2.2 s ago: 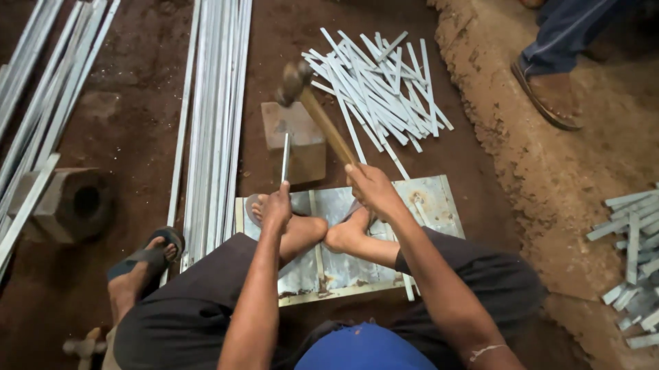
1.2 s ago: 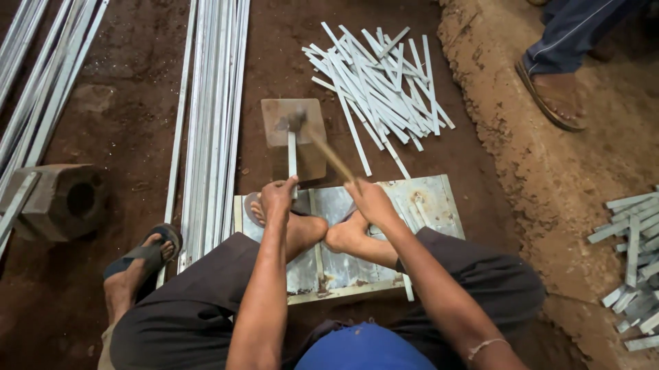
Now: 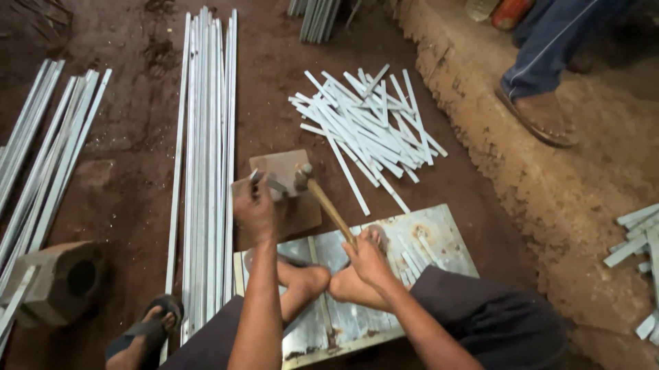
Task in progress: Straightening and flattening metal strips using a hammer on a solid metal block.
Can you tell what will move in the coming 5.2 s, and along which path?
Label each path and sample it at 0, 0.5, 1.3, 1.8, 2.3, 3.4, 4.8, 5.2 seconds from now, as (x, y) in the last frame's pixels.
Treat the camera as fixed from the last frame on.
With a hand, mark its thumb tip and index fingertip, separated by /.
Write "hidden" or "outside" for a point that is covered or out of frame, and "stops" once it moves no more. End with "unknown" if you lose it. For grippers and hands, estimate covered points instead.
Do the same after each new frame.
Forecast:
ball-peen hammer with wooden handle: (327, 207) (329, 200) (331, 209) (320, 196) (317, 197) (328, 197) (327, 207) (326, 212)
short flat metal strip: (257, 183) (287, 192) (286, 186) (286, 182) (286, 190) (284, 184) (284, 191) (284, 199)
left hand: (263, 181)/(256, 177) (289, 214)/(295, 224) (283, 200)/(292, 206) (288, 200)/(274, 209) (289, 204)/(281, 213) (289, 209)/(284, 212) (287, 207)/(294, 215) (282, 211)/(291, 218)
right hand: (345, 244)/(355, 242) (343, 242)/(354, 235) (346, 247)/(350, 250) (350, 227)/(346, 234) (344, 224)/(348, 231) (344, 236)/(345, 243) (344, 233)/(352, 243) (340, 238)/(349, 254)

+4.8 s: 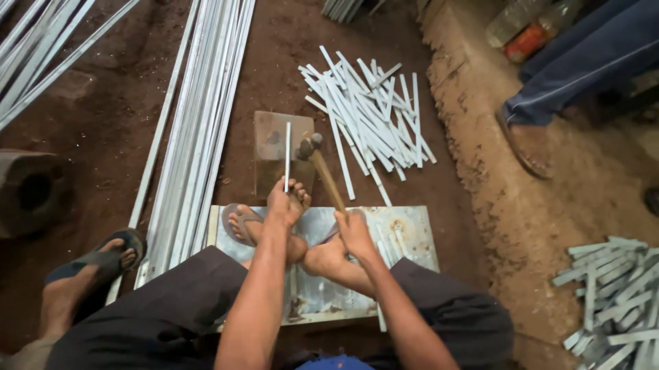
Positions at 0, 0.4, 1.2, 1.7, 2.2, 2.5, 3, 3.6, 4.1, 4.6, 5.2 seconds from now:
ball-peen hammer with wooden handle: (327, 183) (328, 187) (353, 156) (332, 174) (340, 163) (353, 121) (351, 136) (337, 175) (336, 173) (343, 179) (406, 110)
short flat metal strip: (287, 157) (287, 165) (292, 172) (287, 174) (287, 175) (289, 173) (280, 173) (293, 139) (291, 157) (295, 164) (294, 164)
left hand: (286, 175)/(293, 183) (281, 176)/(289, 185) (293, 184)/(284, 197) (285, 188)/(285, 204) (283, 185)/(290, 204) (286, 185)/(297, 201) (276, 196)/(275, 199) (299, 138)/(294, 134) (283, 176)/(290, 187) (288, 177)/(294, 187) (286, 179)/(290, 199)
right hand: (339, 211)/(343, 223) (336, 214)/(340, 232) (358, 200)/(348, 211) (341, 208)/(340, 216) (356, 208)/(350, 216) (360, 173)/(353, 170) (362, 183)/(358, 189) (348, 208)/(354, 207) (342, 210)/(349, 210) (345, 209)/(349, 217) (383, 157)/(375, 154)

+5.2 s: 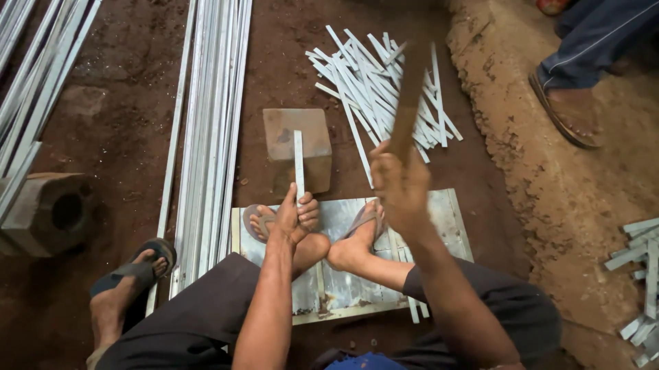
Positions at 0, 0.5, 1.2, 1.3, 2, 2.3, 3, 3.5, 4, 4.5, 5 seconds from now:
ball-peen hammer with wooden handle: (408, 103) (373, 138) (344, 123) (329, 155) (333, 143) (333, 156) (345, 236) (347, 234) (360, 246) stops
short flat metal strip: (300, 166) (298, 172) (295, 172) (293, 173) (290, 175) (293, 181) (308, 212) (360, 237) outside hidden hidden
left hand: (294, 183)/(301, 203) (291, 187)/(296, 207) (288, 190)/(295, 209) (286, 190)/(294, 209) (288, 200)/(289, 209) (295, 201)/(289, 209) (313, 246)/(315, 242) (349, 283)/(352, 282) (248, 256)/(254, 253) (241, 249)/(248, 247) (251, 253)/(257, 249)
right hand: (387, 160)/(378, 156) (377, 191)/(372, 198) (354, 176)/(358, 175) (348, 182)/(354, 184) (352, 199)/(354, 210) (354, 195)/(357, 196) (352, 252)/(351, 256) (358, 240)/(351, 241) (655, 250)/outside (429, 205)/(432, 203) (408, 199)/(418, 195)

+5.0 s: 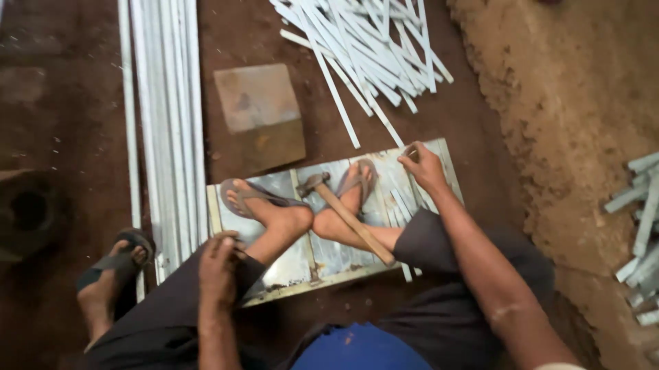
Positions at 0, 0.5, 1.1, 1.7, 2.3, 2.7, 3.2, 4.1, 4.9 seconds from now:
ball-peen hammer with wooden handle: (346, 217) (346, 217) (343, 224) (384, 100) (303, 99) (309, 119) (303, 141) (300, 110) (320, 142)
short flat metal strip: hidden (292, 169) (263, 145) (266, 143) (265, 150) (263, 149) (266, 156) (264, 151) (246, 89)
left hand: (231, 241)/(238, 234) (298, 200)/(302, 191) (262, 161)/(274, 165) (264, 156)/(285, 165) (266, 171)/(279, 187) (269, 172)/(279, 188) (271, 185)/(265, 187) (263, 172)/(277, 189) (249, 110)/(245, 108)
right hand: (396, 163)/(407, 158) (320, 153)/(323, 146) (349, 245)/(350, 243) (368, 204)/(364, 190) (326, 176)/(330, 178) (328, 174)/(335, 174) (329, 183)/(334, 180) (328, 176)/(338, 173) (338, 187)/(348, 178)

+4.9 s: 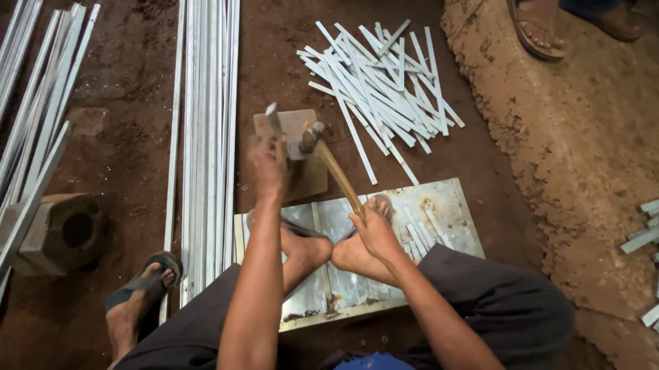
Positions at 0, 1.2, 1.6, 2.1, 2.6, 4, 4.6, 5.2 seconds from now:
ball-peen hammer with wooden handle: (337, 175) (341, 177) (340, 179) (367, 128) (357, 135) (340, 174) (319, 154) (342, 141)
short flat metal strip: (275, 125) (284, 155) (290, 161) (290, 151) (291, 157) (282, 171) (281, 172) (283, 176)
left hand: (276, 143)/(273, 141) (279, 173)/(291, 172) (285, 173)/(295, 178) (292, 172)/(294, 180) (294, 177)/(290, 186) (280, 192)/(289, 207) (286, 196)/(297, 211) (285, 200)/(293, 213)
right hand: (352, 216)/(362, 209) (349, 221)/(353, 220) (349, 223)/(355, 219) (375, 199)/(361, 200) (368, 195)/(357, 207) (354, 215)/(353, 223) (345, 178)/(347, 187) (355, 190)/(360, 200)

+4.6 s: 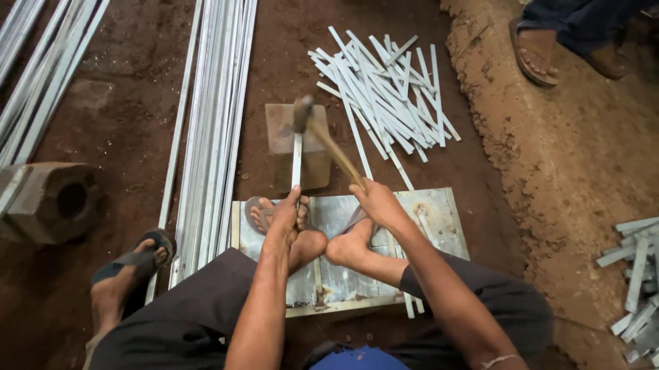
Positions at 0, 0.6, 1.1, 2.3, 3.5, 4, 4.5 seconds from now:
ball-peen hammer with wooden handle: (334, 152) (358, 142) (343, 155) (343, 164) (344, 259) stops
short flat metal strip: (297, 164) (297, 169) (295, 169) (303, 178) (632, 276) hidden hidden
left hand: (298, 188)/(307, 204) (296, 192)/(301, 206) (296, 199)/(291, 204) (301, 198)/(295, 208) (308, 252)/(310, 255) unknown
right hand: (364, 175)/(364, 184) (371, 188)/(374, 198) (365, 202)/(369, 210) (371, 201)/(375, 207) (630, 281)/(620, 272) (487, 217)/(489, 217) (448, 266)/(454, 260)

